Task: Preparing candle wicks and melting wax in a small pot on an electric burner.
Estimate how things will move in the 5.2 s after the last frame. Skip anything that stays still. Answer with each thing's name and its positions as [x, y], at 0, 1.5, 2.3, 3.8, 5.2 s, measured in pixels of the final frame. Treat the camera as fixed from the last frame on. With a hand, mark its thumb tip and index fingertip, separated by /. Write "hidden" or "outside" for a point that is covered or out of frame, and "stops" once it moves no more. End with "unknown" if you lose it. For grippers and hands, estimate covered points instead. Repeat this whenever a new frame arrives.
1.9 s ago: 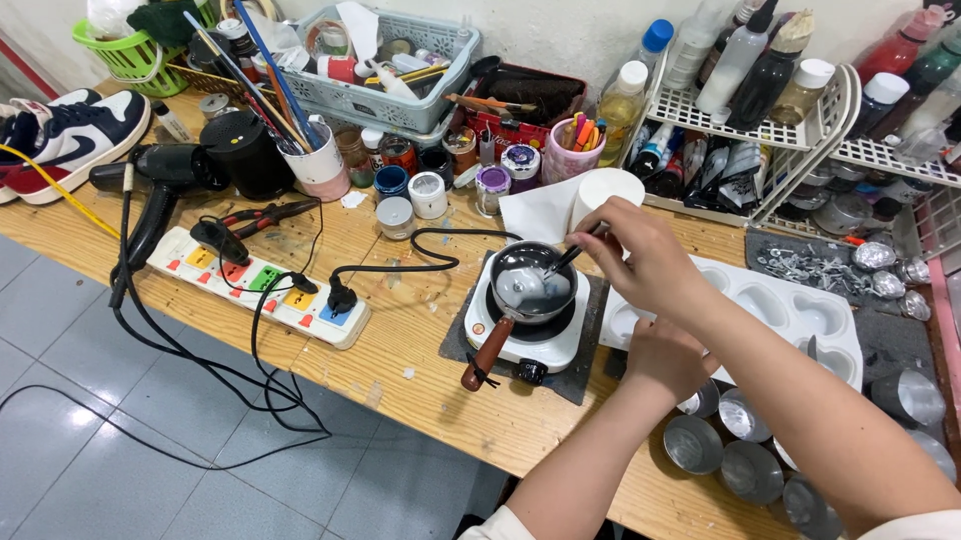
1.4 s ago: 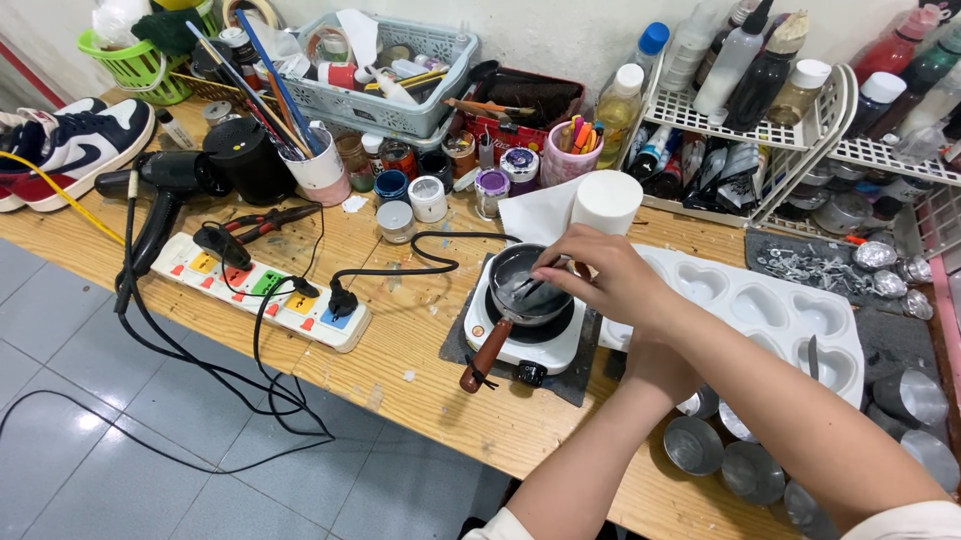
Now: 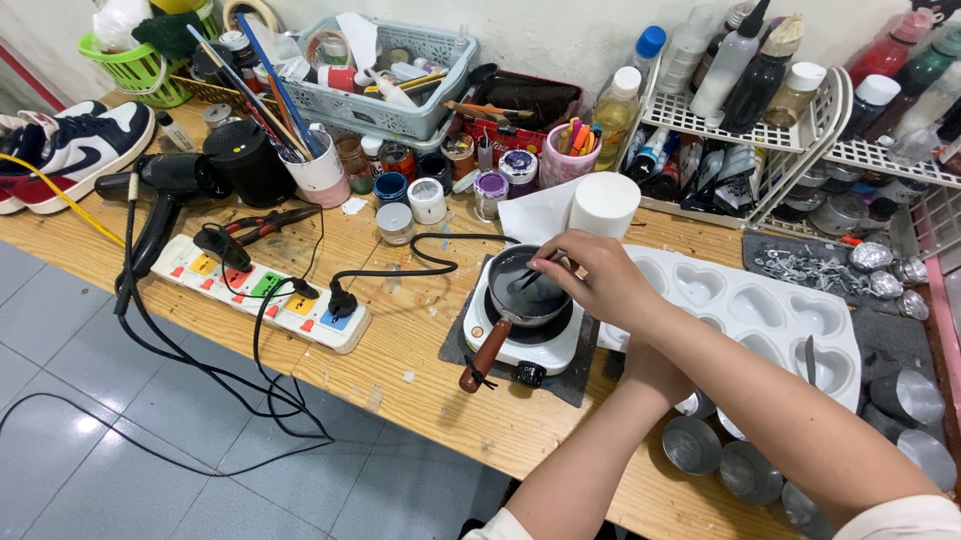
metal tweezers: [541, 270] [617, 220] [795, 189] outside [917, 358]
left hand: [707, 348]/[700, 331] [719, 359]/[704, 339] [727, 370]/[720, 346] [692, 335]/[694, 320] [698, 348]/[691, 324]
right hand: [537, 271]/[539, 262] [629, 203]/[634, 204] [813, 171]/[808, 177] outside outside

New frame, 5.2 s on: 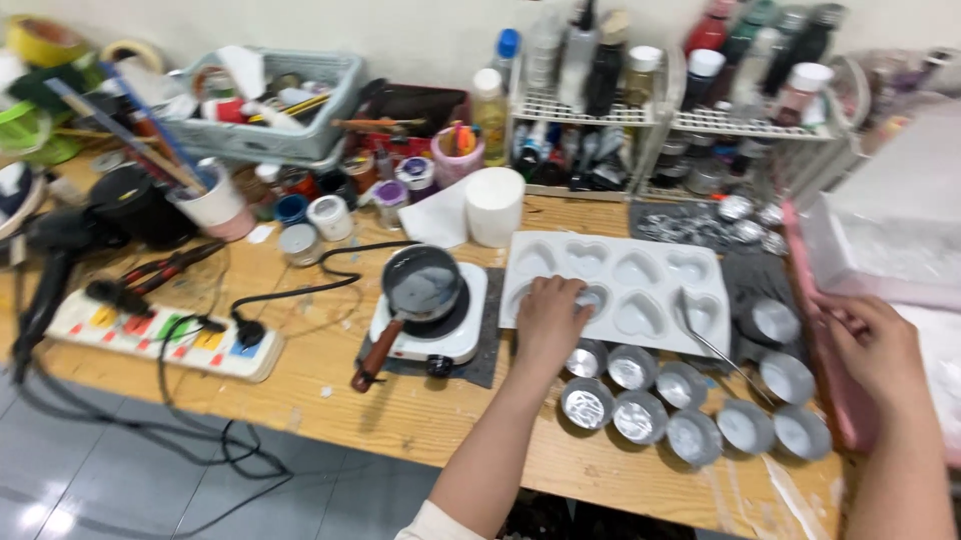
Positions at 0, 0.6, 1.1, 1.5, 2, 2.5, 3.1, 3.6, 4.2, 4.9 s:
metal spoon: [710, 345] [708, 345] [712, 286] [503, 240] [448, 257] [449, 256] [449, 246] [465, 251] [486, 229] [484, 242]
left hand: [591, 309]/[583, 288] [635, 345]/[634, 323] [403, 381]/[393, 362] [386, 362]/[370, 342] stops
right hand: [828, 319]/[823, 301] [739, 379]/[749, 370] [736, 311]/[732, 293] [524, 252]/[505, 246] [434, 267]/[433, 259] [430, 264]/[438, 257] [430, 257]/[440, 252] [447, 258]/[457, 253] [473, 230]/[477, 229] [490, 212]/[479, 235]

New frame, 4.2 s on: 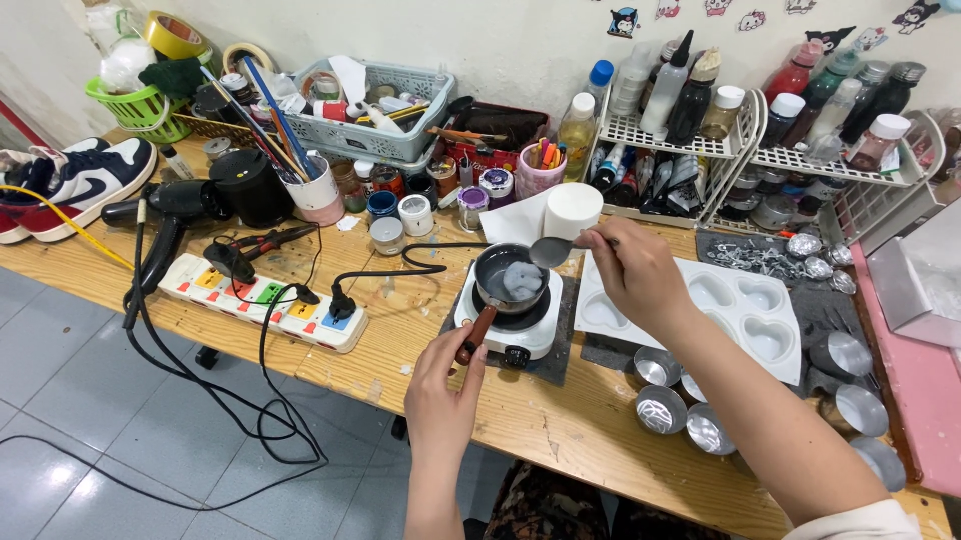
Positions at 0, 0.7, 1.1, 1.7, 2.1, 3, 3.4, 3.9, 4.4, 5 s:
metal spoon: [575, 245] [559, 259] [558, 250] [556, 257] [554, 247] [558, 263] [553, 253] [551, 271] [552, 266] [544, 268]
right hand: [585, 240]/[587, 240] [585, 229]/[569, 249] [592, 234]/[578, 240] [583, 225]/[566, 246] [583, 234]/[572, 237] [584, 238]/[581, 257] [578, 249]/[589, 255] [574, 248]/[573, 272] [590, 240]/[582, 268] [589, 241]/[588, 271]

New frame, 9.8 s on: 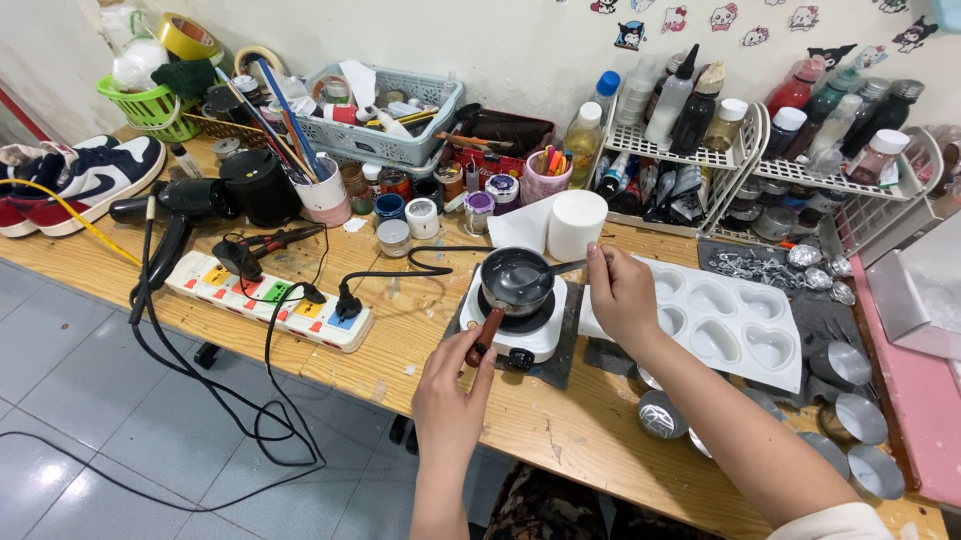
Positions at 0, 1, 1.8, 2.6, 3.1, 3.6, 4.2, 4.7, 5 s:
metal spoon: [563, 268] [562, 277] [559, 275] [563, 276] [560, 269] [563, 294] [574, 269] [558, 276] [559, 252]
right hand: [591, 249]/[594, 276] [580, 256]/[586, 290] [579, 256]/[580, 288] [581, 256]/[584, 293] [574, 271]/[581, 275] [576, 323]/[590, 304] [593, 279]/[604, 284] [580, 253]/[582, 284] [574, 250]/[587, 262]

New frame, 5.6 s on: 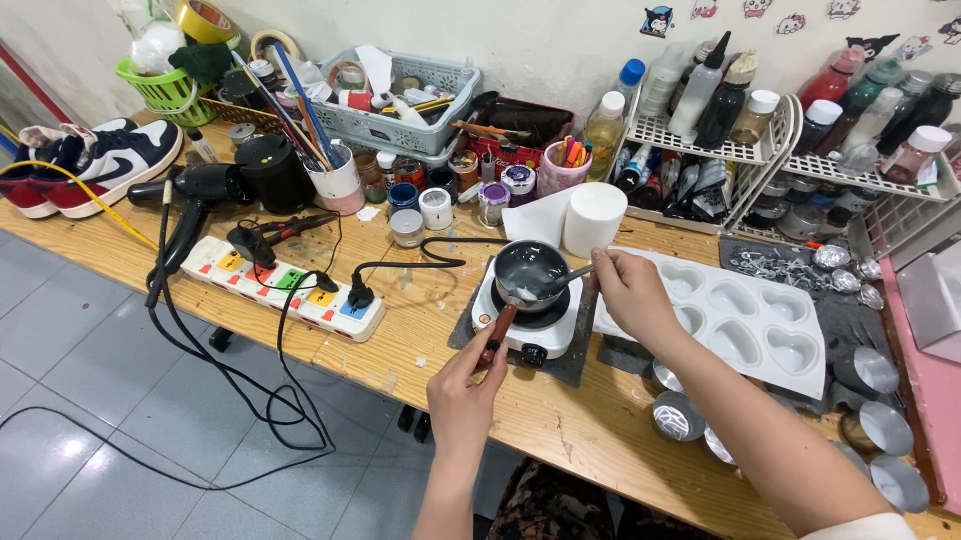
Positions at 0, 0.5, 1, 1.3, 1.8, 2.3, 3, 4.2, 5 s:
metal spoon: [571, 276] [582, 257] [580, 255] [570, 273] [579, 265] [582, 259] [576, 273] stops
right hand: [594, 252]/[595, 286] [616, 236]/[611, 268] [591, 257]/[604, 268] [578, 259]/[587, 281] [618, 238]/[613, 277] [615, 241]/[613, 273] [599, 246]/[602, 283] [573, 285]/[596, 285] [586, 267]/[585, 271]

